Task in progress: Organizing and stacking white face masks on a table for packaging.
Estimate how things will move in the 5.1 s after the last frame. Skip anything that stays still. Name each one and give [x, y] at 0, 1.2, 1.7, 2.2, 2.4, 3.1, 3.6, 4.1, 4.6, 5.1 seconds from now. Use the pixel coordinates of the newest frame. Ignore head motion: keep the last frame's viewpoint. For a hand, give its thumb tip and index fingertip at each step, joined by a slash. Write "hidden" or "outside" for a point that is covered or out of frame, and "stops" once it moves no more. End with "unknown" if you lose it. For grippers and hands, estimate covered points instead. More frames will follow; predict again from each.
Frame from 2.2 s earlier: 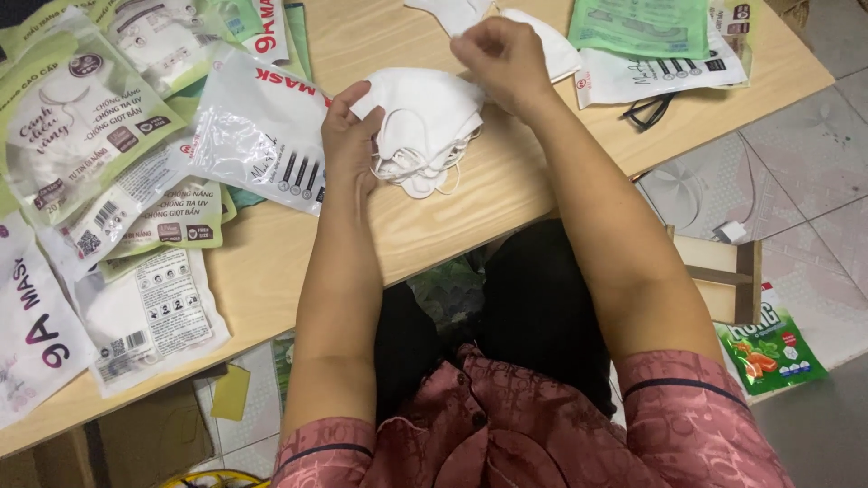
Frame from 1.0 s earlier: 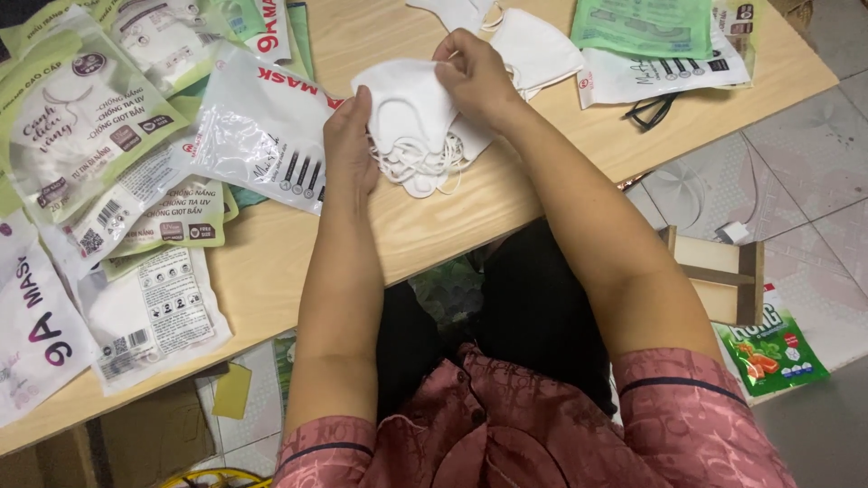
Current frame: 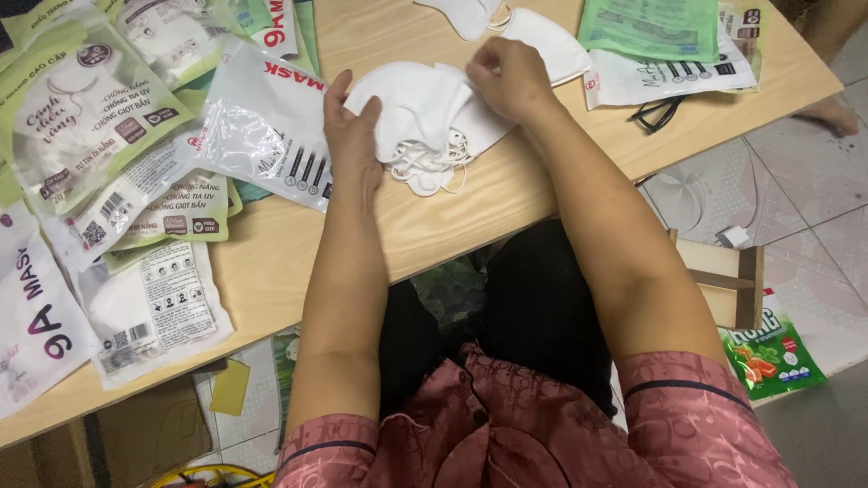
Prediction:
small stack of white face masks: [549, 43] [549, 43] [520, 52] [521, 47] [519, 49] [512, 37] [539, 39] [539, 39] [525, 44] [512, 51]
white folded face mask: hidden hidden hidden hidden hidden [462, 66] [468, 72] [415, 66] hidden hidden
left hand: [377, 100]/[347, 74] [358, 75]/[386, 90] [372, 107]/[368, 97] [379, 110]/[388, 88] [379, 110]/[389, 89] [373, 102]/[366, 112] [370, 115]/[356, 65] [343, 67]/[378, 87] [384, 107]/[358, 62] [372, 78]/[389, 87]
right hand: [469, 72]/[474, 71] [448, 61]/[448, 62] [532, 62]/[554, 45] [527, 77]/[532, 68] [541, 55]/[535, 64] [492, 38]/[503, 23] [507, 80]/[505, 71] [451, 71]/[459, 70] [538, 75]/[539, 61] [510, 27]/[503, 21]

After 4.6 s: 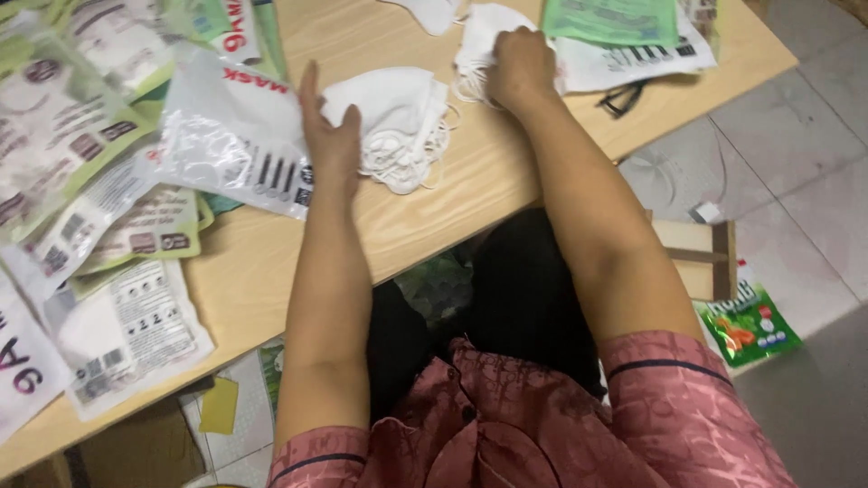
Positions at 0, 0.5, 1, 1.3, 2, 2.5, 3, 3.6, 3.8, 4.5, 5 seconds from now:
small stack of white face masks: [488, 41] [475, 49] [482, 43] [489, 43] [510, 46] [488, 39] [476, 39] [504, 39] [478, 36] [444, 42] [481, 39]
left hand: [350, 113]/[319, 68] [333, 86]/[352, 93] [343, 103]/[337, 114] [341, 111]/[310, 77] [346, 101]/[344, 98] [331, 104]/[334, 105] [325, 99]/[321, 82] [347, 101]/[330, 81] [347, 107]/[333, 73] [338, 90]/[353, 91] [360, 99]/[357, 95]
right hand: [504, 72]/[504, 57] [471, 25]/[464, 20] [478, 69]/[491, 49] [511, 71]/[505, 60] [398, 67]/[404, 74] [500, 72]/[491, 65] [510, 26]/[503, 30] [436, 54]/[432, 56] [491, 72]/[493, 71] outside/[448, 3] [374, 64]/[378, 79]

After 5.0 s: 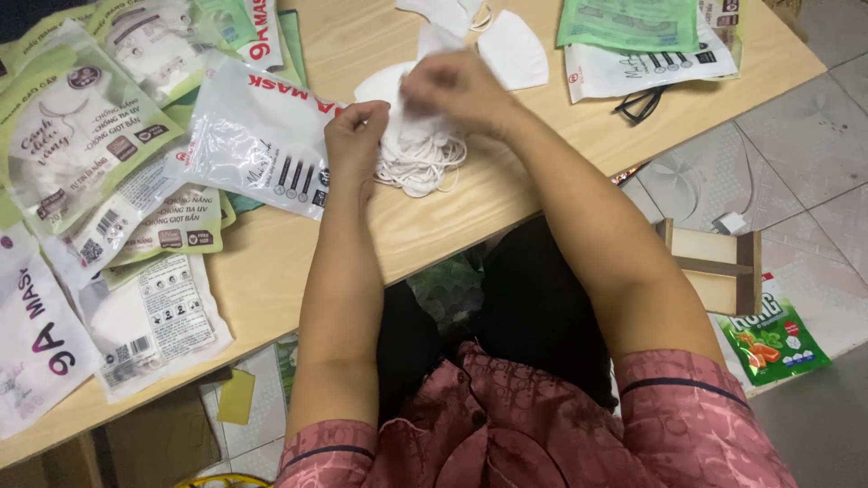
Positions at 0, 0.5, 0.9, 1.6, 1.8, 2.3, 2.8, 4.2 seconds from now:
large stack of white face masks: [411, 133] [414, 118] [415, 116] [412, 114] [412, 115] [406, 121] [377, 103] [396, 105]
small stack of white face masks: [513, 50] [498, 55] [502, 34] [505, 36] [508, 33] [390, 73] hidden hidden
left hand: [389, 107]/[386, 103] [384, 105]/[385, 101] [385, 110]/[382, 94] [371, 103]/[361, 105] [371, 110]/[349, 70] [359, 79]/[373, 95] [344, 96]/[344, 91] [358, 84]/[366, 101]
right hand: [406, 74]/[409, 88] [479, 90]/[523, 35] [511, 32]/[515, 19] [479, 79]/[504, 51] [506, 72]/[507, 71] [414, 97]/[408, 89] [414, 104]/[452, 50] [440, 50]/[432, 47]

